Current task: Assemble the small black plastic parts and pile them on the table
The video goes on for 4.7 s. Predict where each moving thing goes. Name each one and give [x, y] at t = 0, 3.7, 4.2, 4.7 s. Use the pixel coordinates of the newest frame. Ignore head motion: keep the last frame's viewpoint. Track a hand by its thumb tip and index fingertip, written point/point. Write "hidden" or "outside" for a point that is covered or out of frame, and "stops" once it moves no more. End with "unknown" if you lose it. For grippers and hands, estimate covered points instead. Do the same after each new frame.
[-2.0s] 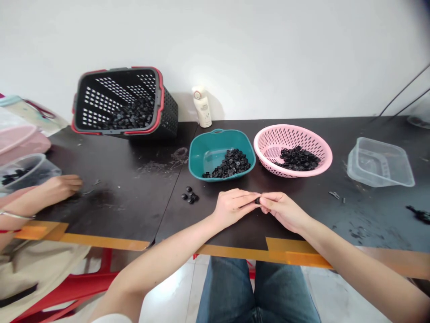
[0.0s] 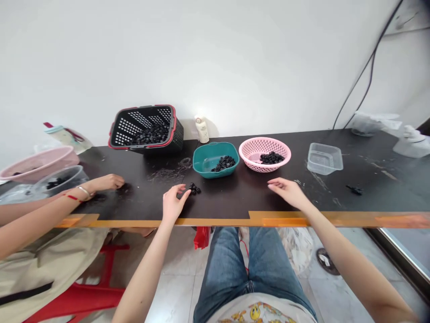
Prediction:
left hand: [189, 191]/[186, 186] [215, 264]/[215, 269] unknown
right hand: [271, 186]/[268, 183] [318, 269]/[316, 263] unknown

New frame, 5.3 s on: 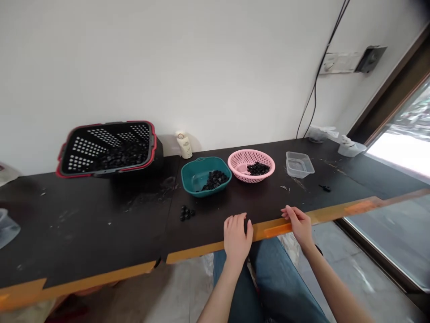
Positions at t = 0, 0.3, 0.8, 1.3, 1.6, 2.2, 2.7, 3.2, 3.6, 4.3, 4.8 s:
small black plastic base part: hidden hidden hidden hidden hidden hidden [254, 189] [251, 195] [243, 192] [245, 194] [247, 193]
tiny metal spring: hidden hidden hidden hidden hidden hidden [284, 186] [276, 187] [245, 187] [248, 191] [250, 190]
left hand: [249, 223]/[248, 217] [246, 221]/[245, 216] [247, 222]/[248, 217] [216, 178]/[215, 176] [216, 176]/[214, 175] [215, 173]/[213, 171] [259, 190]/[256, 189] [257, 198]/[255, 196] [250, 194]/[246, 193] [252, 197]/[250, 194] [252, 196]/[251, 190]
right hand: [287, 208]/[282, 212] [289, 210]/[283, 213] [289, 188]/[288, 186] [282, 187]/[281, 188] [285, 183]/[282, 183] [287, 181]/[283, 180] [286, 183]/[282, 183] [276, 184]/[275, 183] [247, 188]/[246, 187] [250, 192]/[255, 188] [251, 191]/[256, 188]

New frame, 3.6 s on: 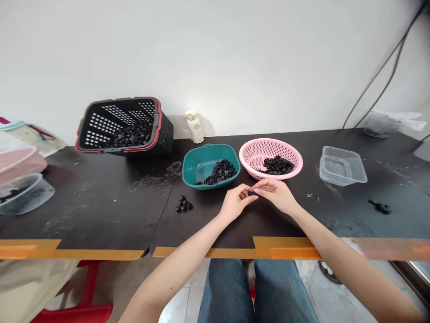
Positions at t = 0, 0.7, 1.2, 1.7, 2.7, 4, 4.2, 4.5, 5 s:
left hand: [258, 197]/[254, 194] [260, 201]/[258, 196] [261, 201]/[261, 191] [260, 196]/[256, 195] [255, 189]/[254, 188] [252, 190]/[252, 184] [252, 190]/[252, 184] [251, 191]/[252, 185] [253, 191]/[250, 180]
right hand: [255, 191]/[255, 187] [259, 196]/[266, 191] [261, 194]/[268, 191] [260, 193]/[266, 189] [258, 164]/[263, 165] [256, 183]/[253, 180] stops

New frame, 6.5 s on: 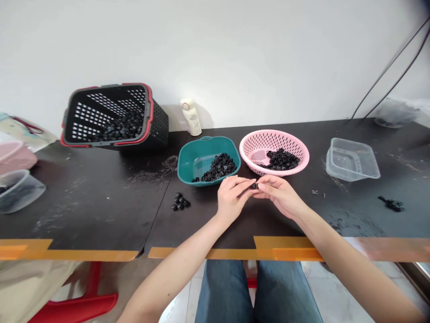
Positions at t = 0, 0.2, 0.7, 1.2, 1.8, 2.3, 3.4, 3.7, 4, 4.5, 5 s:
small black plastic base part: [253, 187] [253, 188] [254, 187] [254, 190] [257, 191] [256, 191] [186, 209] [189, 211] stops
small black plastic cap part: [255, 186] [255, 187] [256, 187] [256, 190] [259, 191] [257, 191] [187, 208] [189, 211] stops
left hand: [255, 191]/[256, 181] [255, 191]/[256, 182] [257, 192]/[257, 182] [257, 194]/[257, 185] [257, 195]/[258, 188] [257, 196]/[258, 188] [185, 214]/[185, 205] [184, 182]/[185, 175] [209, 175]/[206, 174] [220, 160]/[218, 162] [263, 200]/[264, 195]
right hand: [260, 186]/[259, 185] [259, 187]/[260, 186] [260, 186]/[262, 188] [260, 189]/[262, 186] [262, 191]/[266, 185] [260, 191]/[274, 191] [251, 195]/[254, 194] [253, 192]/[255, 191] [267, 194]/[267, 192] [330, 188]/[326, 185] [320, 189]/[320, 190]

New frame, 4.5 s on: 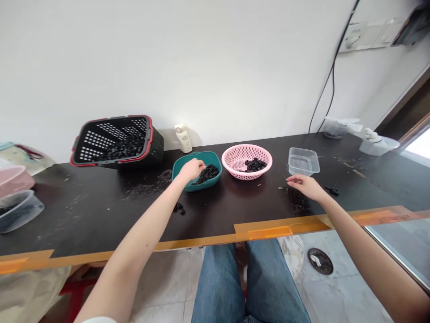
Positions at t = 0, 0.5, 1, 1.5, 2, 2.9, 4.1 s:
small black plastic base part: hidden [236, 191] [229, 189] [231, 189] [229, 189] [230, 188] [224, 186]
tiny metal spring: hidden [281, 185] [230, 175] [231, 184] [231, 187] hidden hidden
left hand: [206, 169]/[205, 170] [238, 193]/[239, 191] [233, 192]/[231, 188] [235, 192]/[231, 188] [233, 191]/[228, 188] [233, 192]/[231, 189] [224, 188]/[226, 184]
right hand: [288, 183]/[288, 182] [281, 184]/[283, 185] [235, 178]/[231, 176] [232, 184]/[232, 185] [231, 186]/[232, 186] [232, 188]/[230, 190] [236, 159]/[236, 160]

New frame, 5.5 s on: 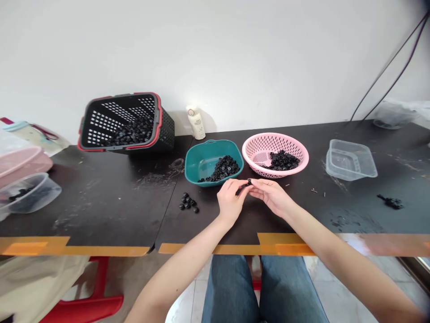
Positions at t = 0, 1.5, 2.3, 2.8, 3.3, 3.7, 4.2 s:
small black plastic base part: [247, 184] [249, 185] [251, 186] [252, 188] stops
small black plastic cap part: [250, 181] [251, 183] [253, 185] [253, 188] [255, 187] stops
left hand: [251, 187]/[248, 182] [250, 189]/[252, 179] [252, 189]/[253, 181] [253, 192]/[253, 185] [254, 192]/[255, 184] stops
right hand: [253, 181]/[250, 182] [254, 186]/[252, 180] [257, 184]/[259, 185] [257, 188]/[260, 188] [259, 189]/[258, 185] stops

